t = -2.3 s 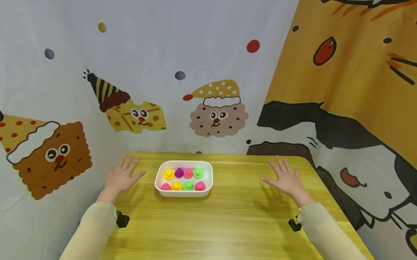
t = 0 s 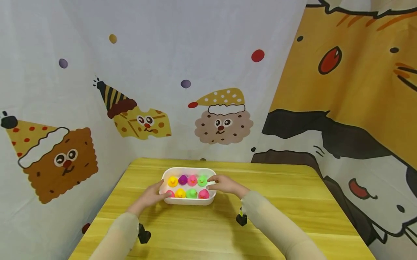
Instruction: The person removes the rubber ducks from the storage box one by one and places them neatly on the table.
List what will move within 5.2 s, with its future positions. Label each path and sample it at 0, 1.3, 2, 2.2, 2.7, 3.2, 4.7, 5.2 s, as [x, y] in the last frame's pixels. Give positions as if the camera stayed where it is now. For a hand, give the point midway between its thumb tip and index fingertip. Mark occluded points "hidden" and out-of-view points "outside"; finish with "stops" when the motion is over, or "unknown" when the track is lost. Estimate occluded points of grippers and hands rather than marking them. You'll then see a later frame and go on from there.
pink rubber duck: [204, 194] [204, 194] [203, 195] [203, 195] [202, 193] [203, 189] [215, 181] [221, 179]
right hand: [208, 185] [202, 190] [203, 197] [203, 197] [201, 195] [203, 190] [216, 182] [222, 179]

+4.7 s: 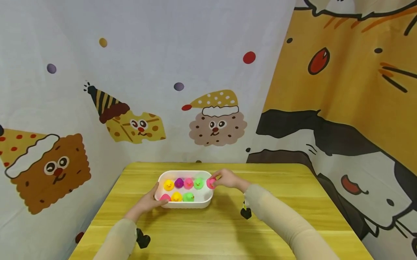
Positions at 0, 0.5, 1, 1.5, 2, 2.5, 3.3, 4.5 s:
pink rubber duck: [211, 183] [217, 180] [223, 179] [225, 180] [225, 183] stops
right hand: [212, 184] [218, 181] [224, 179] [227, 181] [227, 183] [226, 185] [224, 187] [225, 181]

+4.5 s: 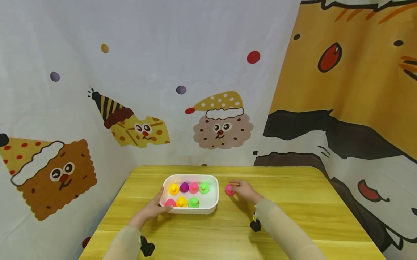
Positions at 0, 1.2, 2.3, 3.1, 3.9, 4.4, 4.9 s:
right hand: [231, 186] [216, 181] [197, 191] [194, 199] stops

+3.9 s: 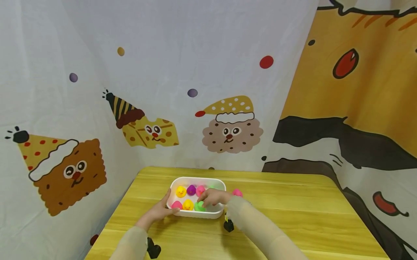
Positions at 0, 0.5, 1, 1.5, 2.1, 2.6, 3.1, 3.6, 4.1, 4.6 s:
green rubber duck: [200, 207] [200, 207] [200, 205] [204, 200] [207, 195] [209, 193] [214, 189] [222, 186] [232, 184] [240, 184]
right hand: [200, 206] [201, 206] [201, 204] [205, 200] [207, 195] [209, 193] [214, 189] [223, 185] [232, 183] [240, 183]

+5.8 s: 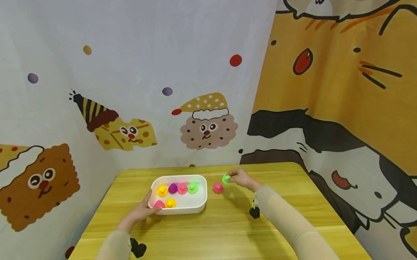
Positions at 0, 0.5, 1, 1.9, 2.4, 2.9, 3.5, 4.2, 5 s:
green rubber duck: [227, 180] [227, 180] [230, 182] [232, 187] stops
right hand: [227, 179] [228, 180] [230, 182] [232, 187] [233, 188] [233, 187] [232, 182] [210, 178] [197, 178]

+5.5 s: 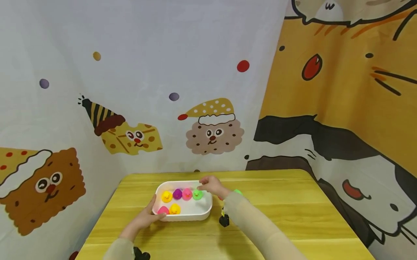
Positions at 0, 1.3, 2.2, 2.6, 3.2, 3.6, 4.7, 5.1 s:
green rubber duck: [197, 194] [197, 194] [196, 193] [196, 191] [195, 190] [196, 188] [204, 185] [212, 182]
right hand: [199, 186] [196, 192] [196, 194] [196, 192] [197, 188] [197, 187] [206, 184] [213, 181]

